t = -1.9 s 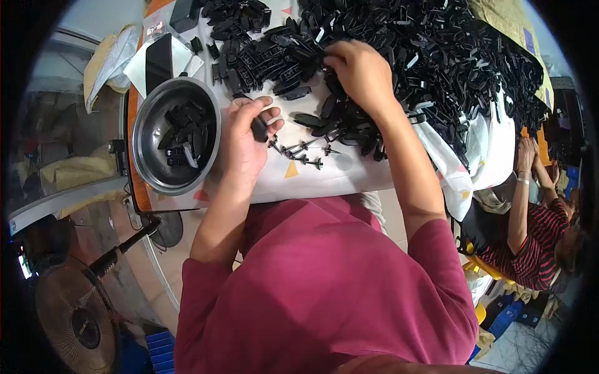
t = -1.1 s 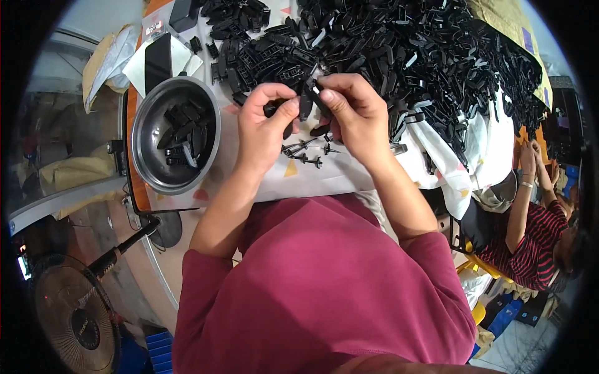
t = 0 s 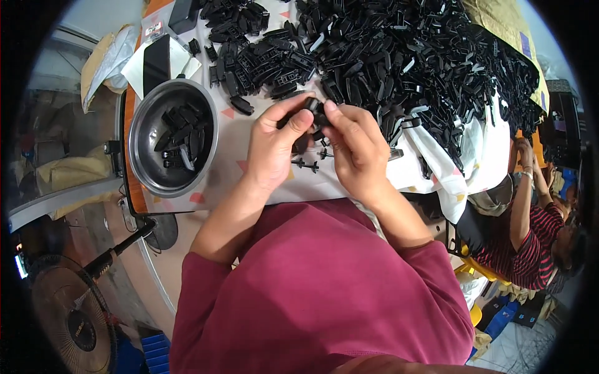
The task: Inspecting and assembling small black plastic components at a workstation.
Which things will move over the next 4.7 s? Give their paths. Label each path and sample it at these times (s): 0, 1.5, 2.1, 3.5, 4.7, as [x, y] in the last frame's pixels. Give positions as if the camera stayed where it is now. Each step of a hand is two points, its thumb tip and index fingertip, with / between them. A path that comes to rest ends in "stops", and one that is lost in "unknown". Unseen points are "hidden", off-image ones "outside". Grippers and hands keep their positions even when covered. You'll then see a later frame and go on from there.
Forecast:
black plastic clip cover: hidden [349, 108] [335, 119] hidden hidden
black plastic clip cover: hidden hidden hidden [330, 86] [332, 123]
left hand: [309, 111]/[309, 97] [315, 120]/[312, 92] [313, 127]/[315, 103] [284, 84]/[277, 78] [315, 133]/[315, 104]
right hand: [329, 130]/[323, 107] [346, 118]/[345, 93] [348, 129]/[344, 110] [332, 91]/[345, 82] [342, 112]/[340, 118]

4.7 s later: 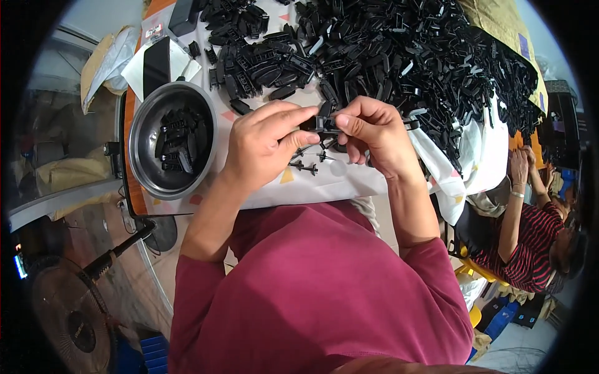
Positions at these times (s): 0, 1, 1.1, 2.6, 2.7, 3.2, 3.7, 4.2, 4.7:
black plastic clip base: hidden [297, 69] [294, 70] [317, 97] [317, 99] [309, 101] [208, 113] hidden hidden
black plastic clip cover: hidden hidden hidden [345, 97] [338, 101] [315, 104] hidden hidden hidden
left hand: [313, 137]/[313, 108] [290, 77]/[287, 62] [289, 79]/[286, 63] [319, 116]/[313, 84] [316, 116]/[310, 86] [313, 111]/[316, 96] [223, 102]/[218, 93] [306, 76]/[298, 72] [286, 92]/[286, 71]
right hand: [340, 115]/[338, 122] [339, 60]/[331, 46] [338, 61]/[331, 47] [347, 105]/[345, 81] [349, 107]/[344, 83] [329, 129]/[323, 107] [306, 98]/[310, 88] [350, 44]/[346, 35] [318, 49]/[312, 40]

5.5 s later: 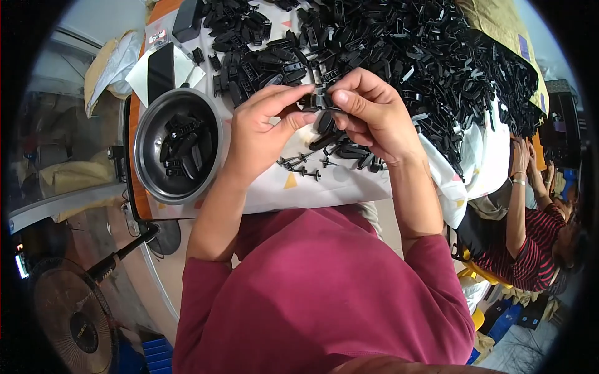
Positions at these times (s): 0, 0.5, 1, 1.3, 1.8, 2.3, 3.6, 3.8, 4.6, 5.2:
black plastic clip base: [311, 101] [316, 113] [310, 115] [303, 124] hidden hidden hidden hidden hidden hidden
black plastic clip cover: [330, 103] [333, 116] [321, 114] [309, 118] [296, 126] [281, 135] [293, 130] hidden hidden hidden
black plastic clip base: hidden hidden [284, 100] [284, 100] [291, 97] hidden [311, 110] [303, 107] hidden hidden
black plastic clip cover: hidden hidden hidden hidden hidden [311, 105] [323, 107] [309, 104] hidden hidden
black plastic clip base: hidden hidden hidden hidden hidden hidden hidden hidden [303, 88] [321, 99]
black plastic clip cover: hidden hidden hidden hidden hidden hidden hidden hidden [330, 77] [346, 104]
left hand: [312, 117]/[310, 87] [315, 130]/[314, 100] [317, 123]/[314, 99] [287, 115]/[297, 103] [285, 104]/[282, 102] [299, 107]/[297, 99] [301, 94]/[317, 97] [296, 86]/[301, 89] [299, 96]/[295, 91] [320, 111]/[317, 89]
right hand: [338, 90]/[335, 94] [338, 99]/[344, 108] [324, 115]/[331, 107] [309, 126]/[312, 116] [335, 61]/[327, 52] [324, 110]/[319, 91] [317, 121]/[324, 121] [312, 112]/[316, 109] [334, 75]/[336, 66] [349, 113]/[349, 92]

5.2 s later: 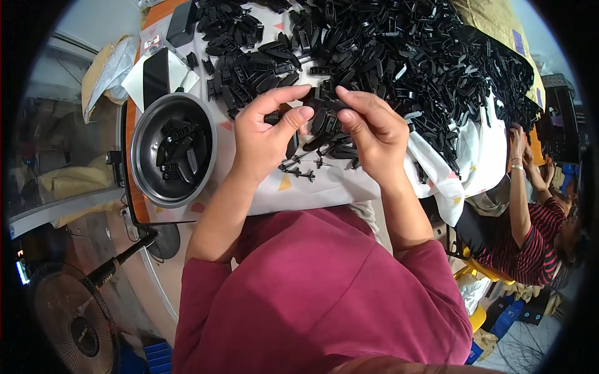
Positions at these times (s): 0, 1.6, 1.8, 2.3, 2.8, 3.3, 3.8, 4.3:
black plastic clip base: hidden [304, 86] [308, 92] [317, 104] [312, 114] hidden hidden hidden
black plastic clip cover: hidden [336, 75] [338, 86] [333, 109] [322, 115] hidden hidden hidden
black plastic clip base: hidden hidden hidden hidden [268, 93] [268, 93] [280, 96] [293, 95]
left hand: [311, 111]/[308, 89] [301, 94]/[300, 81] [302, 95]/[303, 79] [314, 121]/[312, 93] [309, 123]/[309, 104] [265, 87]/[273, 86] [275, 97]/[271, 97] [300, 108]/[298, 104]
right hand: [341, 112]/[340, 91] [346, 74]/[338, 67] [348, 82]/[337, 72] [348, 95]/[338, 96] [326, 110]/[329, 117] [306, 84]/[314, 83] [315, 64]/[313, 48] [314, 118]/[318, 96]

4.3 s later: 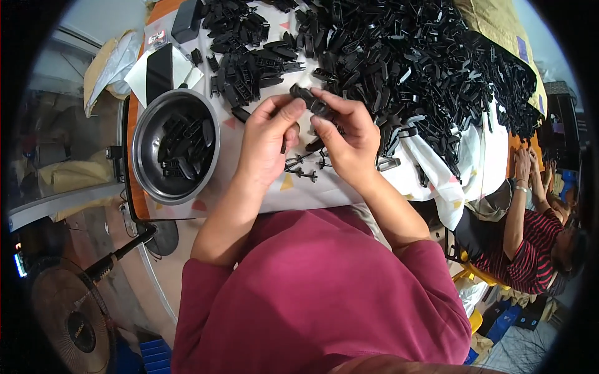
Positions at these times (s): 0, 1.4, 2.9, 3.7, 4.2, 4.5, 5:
black plastic clip base: [299, 95] [315, 122] hidden hidden hidden hidden hidden
black plastic clip cover: [316, 105] [323, 118] hidden [253, 165] hidden hidden hidden
black plastic clip base: hidden hidden [315, 90] [266, 139] hidden hidden hidden
black plastic clip cover: hidden hidden [335, 97] [272, 132] hidden hidden hidden
black plastic clip base: hidden hidden hidden [274, 93] [274, 93] [289, 98] [292, 108]
black plastic clip cover: hidden hidden hidden hidden hidden [357, 83] [316, 114]
left hand: [304, 108]/[302, 105] [303, 107]/[312, 104] [315, 103]/[307, 81] [248, 127]/[273, 120] [264, 108]/[256, 97] [280, 105]/[277, 101] [301, 119]/[291, 94]
right hand: [318, 119]/[323, 97] [322, 126]/[325, 116] [343, 101]/[338, 77] [283, 151]/[288, 140] [361, 72]/[356, 60] [342, 89]/[353, 88] [323, 124]/[319, 102]

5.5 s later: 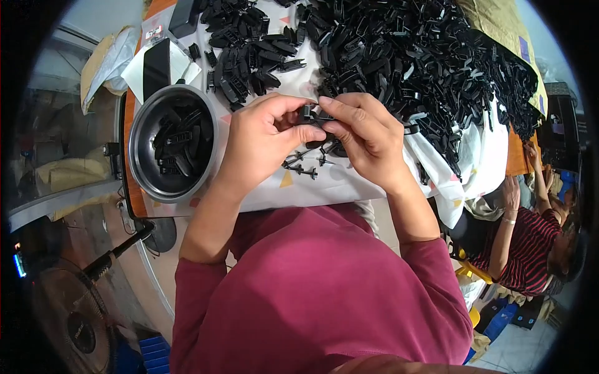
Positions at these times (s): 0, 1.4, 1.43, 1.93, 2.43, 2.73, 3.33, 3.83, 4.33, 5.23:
black plastic clip base: [292, 65] [299, 65] [302, 68] [323, 88] [321, 102] [320, 117] hidden hidden hidden hidden
black plastic clip cover: hidden [357, 45] [357, 45] [347, 92] [332, 106] [330, 113] hidden hidden hidden hidden
black plastic clip base: hidden hidden hidden hidden hidden hidden [268, 62] [300, 83] [307, 83] [332, 92]
black plastic clip cover: hidden hidden hidden hidden hidden hidden hidden [364, 66] [353, 78] [349, 88]
left hand: [321, 133]/[312, 107] [291, 73]/[282, 70] [292, 77]/[284, 73] [330, 109]/[322, 78] [325, 113]/[316, 89] [315, 113]/[314, 97] [258, 77]/[268, 68] [289, 84]/[294, 77] [334, 89]/[328, 75] [334, 109]/[318, 53]
right hand: [332, 124]/[324, 103] [361, 44]/[350, 31] [358, 45]/[349, 29] [343, 99]/[340, 72] [341, 119]/[333, 96] [325, 127]/[327, 106] [345, 61]/[348, 53] [360, 70]/[355, 52] [356, 81]/[353, 62] [352, 101]/[349, 84]

